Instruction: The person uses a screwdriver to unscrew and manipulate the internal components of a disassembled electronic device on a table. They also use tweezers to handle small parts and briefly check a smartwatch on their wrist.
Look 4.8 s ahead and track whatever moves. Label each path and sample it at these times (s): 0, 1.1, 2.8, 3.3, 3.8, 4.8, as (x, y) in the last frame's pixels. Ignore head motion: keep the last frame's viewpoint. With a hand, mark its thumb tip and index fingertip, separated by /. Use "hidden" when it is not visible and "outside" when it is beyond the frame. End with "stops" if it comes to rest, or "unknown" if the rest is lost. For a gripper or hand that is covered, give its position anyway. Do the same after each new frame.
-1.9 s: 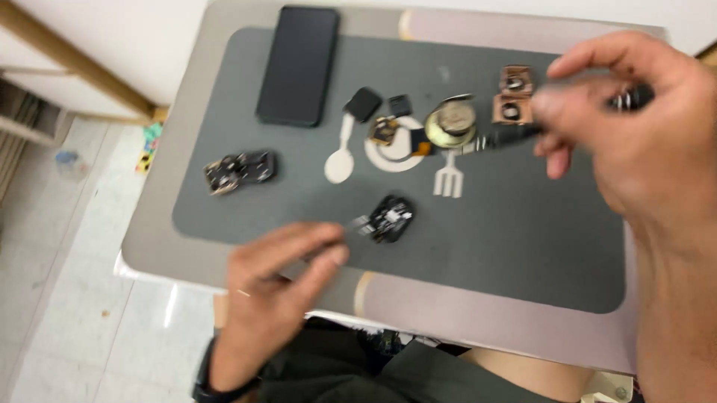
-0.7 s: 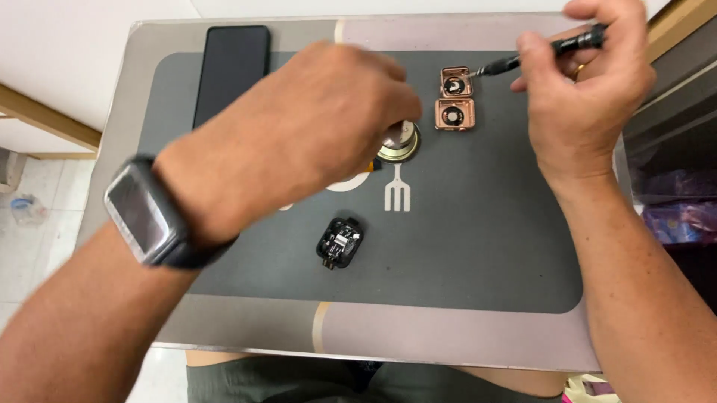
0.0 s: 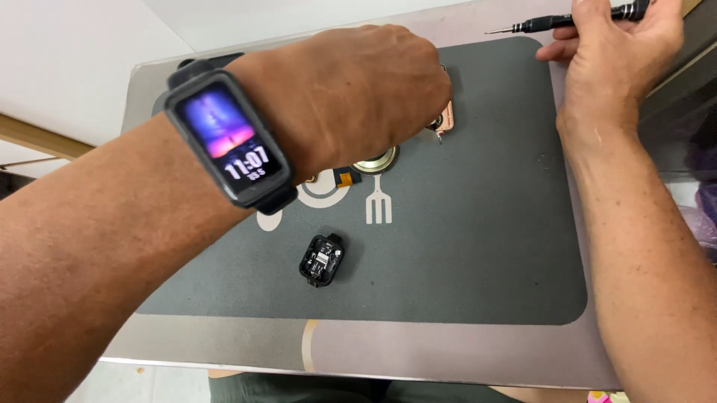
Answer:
black precision screwdriver: (567, 20) (519, 31) hidden hidden hidden (363, 231)
curved metal tweezers: (437, 134) (432, 148) (425, 169) (452, 162) (180, 376) (267, 334)
left hand: (384, 101)/(367, 134) (402, 106)/(388, 136) (392, 130)/(390, 152) (394, 135)/(400, 141) (228, 355)/(212, 328) (293, 315)/(285, 295)
right hand: outside (578, 21)/(568, 23) (572, 41)/(597, 20) unknown

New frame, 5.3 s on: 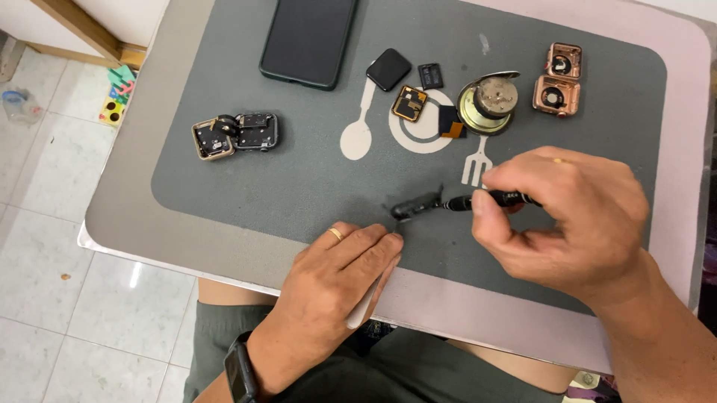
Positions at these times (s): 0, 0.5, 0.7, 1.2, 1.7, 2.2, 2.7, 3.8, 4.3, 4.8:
black precision screwdriver: (497, 199) (498, 173) (523, 155) (466, 161) (474, 183) (468, 186) (475, 186) (491, 184) (492, 178) (496, 186)
curved metal tweezers: (371, 289) (355, 271) (351, 236) (322, 162) (325, 268) (341, 275) (378, 267) (340, 151) (369, 122) (359, 185)
open black smartwatch body: (417, 206) (403, 194) (395, 173) (375, 161) (391, 189) (388, 186) (393, 182) (412, 169) (411, 168) (413, 187)
left hand: (396, 253)/(399, 237) (392, 248)/(393, 222) (389, 221)/(391, 185) (343, 163)/(343, 145) (357, 252)/(356, 223) (357, 261)/(374, 238) (376, 239)/(385, 219) (375, 150)/(376, 152) (386, 136)/(378, 161) (381, 180)/(385, 188)
right hand: (485, 176)/(497, 178) (486, 155)/(517, 148) (508, 140)/(554, 129) (458, 155)/(490, 129) (458, 170)/(469, 157) (454, 171)/(465, 159) (459, 173)/(470, 164) (477, 164)/(481, 167) (481, 158)/(483, 162) (485, 161)/(496, 167)

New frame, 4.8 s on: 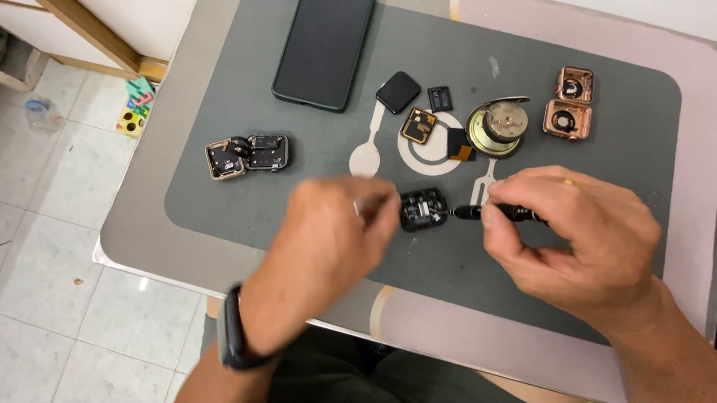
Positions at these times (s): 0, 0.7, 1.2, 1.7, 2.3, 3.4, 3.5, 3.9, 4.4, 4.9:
black precision screwdriver: (506, 213) (499, 222) (508, 214) (508, 209) (522, 217) (508, 224) (510, 225) (507, 229) (503, 233) (513, 241)
curved metal tweezers: (367, 207) (378, 306) (336, 237) (397, 183) (393, 176) (389, 174) stops
open black smartwatch body: (422, 209) (427, 223) (431, 225) (429, 225) (430, 220) stops
left hand: (390, 203)/(394, 210) (387, 286)/(408, 264) (370, 251)/(376, 228) (401, 220)/(399, 223) (404, 212)/(407, 220) (401, 210)/(404, 219) stops
right hand: (496, 186)/(506, 194) (491, 197)/(486, 202) (497, 195)/(493, 194) (496, 191)/(496, 189) (506, 194)/(514, 198) (483, 197)/(496, 204) (475, 204)/(501, 214) (489, 218)/(478, 232) (489, 217)/(476, 205) (477, 210)/(490, 222)

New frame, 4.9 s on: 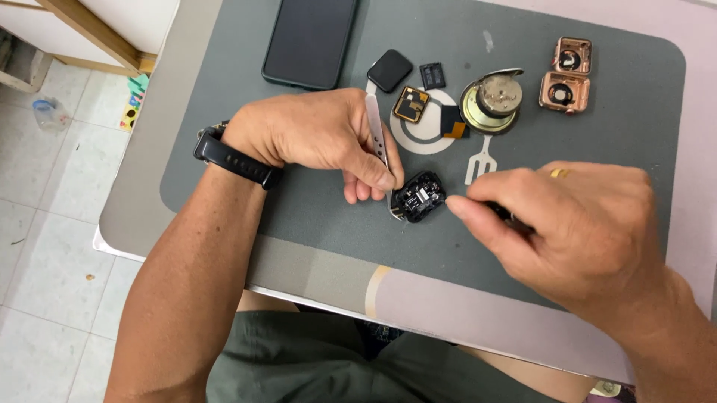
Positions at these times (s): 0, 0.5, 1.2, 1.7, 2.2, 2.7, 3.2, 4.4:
black precision screwdriver: (502, 213) (488, 207) (490, 219) (488, 206) (496, 207) (493, 210) (496, 205) (493, 212)
right hand: (466, 183)/(478, 195) (462, 192)/(463, 172) (460, 186)/(458, 178) (484, 197)/(464, 164) (478, 185)/(472, 185) (477, 188)/(463, 176) (485, 182)/(474, 175) (478, 189)/(457, 178)

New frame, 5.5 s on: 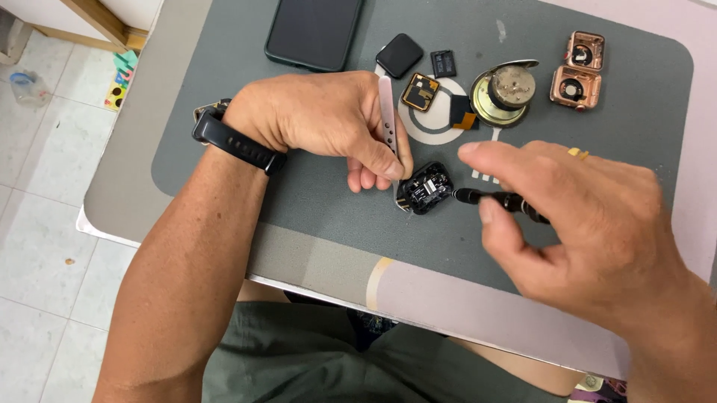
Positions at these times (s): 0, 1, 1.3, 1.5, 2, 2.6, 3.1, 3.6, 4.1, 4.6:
black precision screwdriver: (507, 201) (513, 206) (513, 204) (509, 199) (515, 202) (509, 203) (509, 205) (510, 231) (515, 195) (516, 201)
right hand: (499, 187)/(477, 161) (493, 181)/(489, 177) (489, 169)/(496, 195) (501, 186)/(490, 167) (481, 165)/(488, 162) (472, 175)/(487, 160) (467, 178)/(479, 165) (495, 181)/(469, 172) (495, 179)/(481, 157) (490, 173)/(493, 184)

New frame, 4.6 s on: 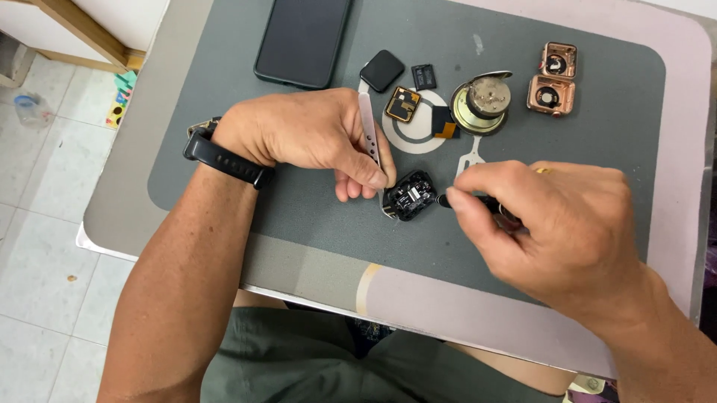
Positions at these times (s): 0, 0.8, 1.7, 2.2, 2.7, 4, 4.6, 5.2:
right hand: (466, 179)/(468, 190) (466, 176)/(464, 174) (479, 186)/(455, 160) (462, 174)/(464, 173) (475, 188)/(453, 166) (451, 181)/(457, 159) (470, 178)/(459, 164) (472, 189)/(455, 169)

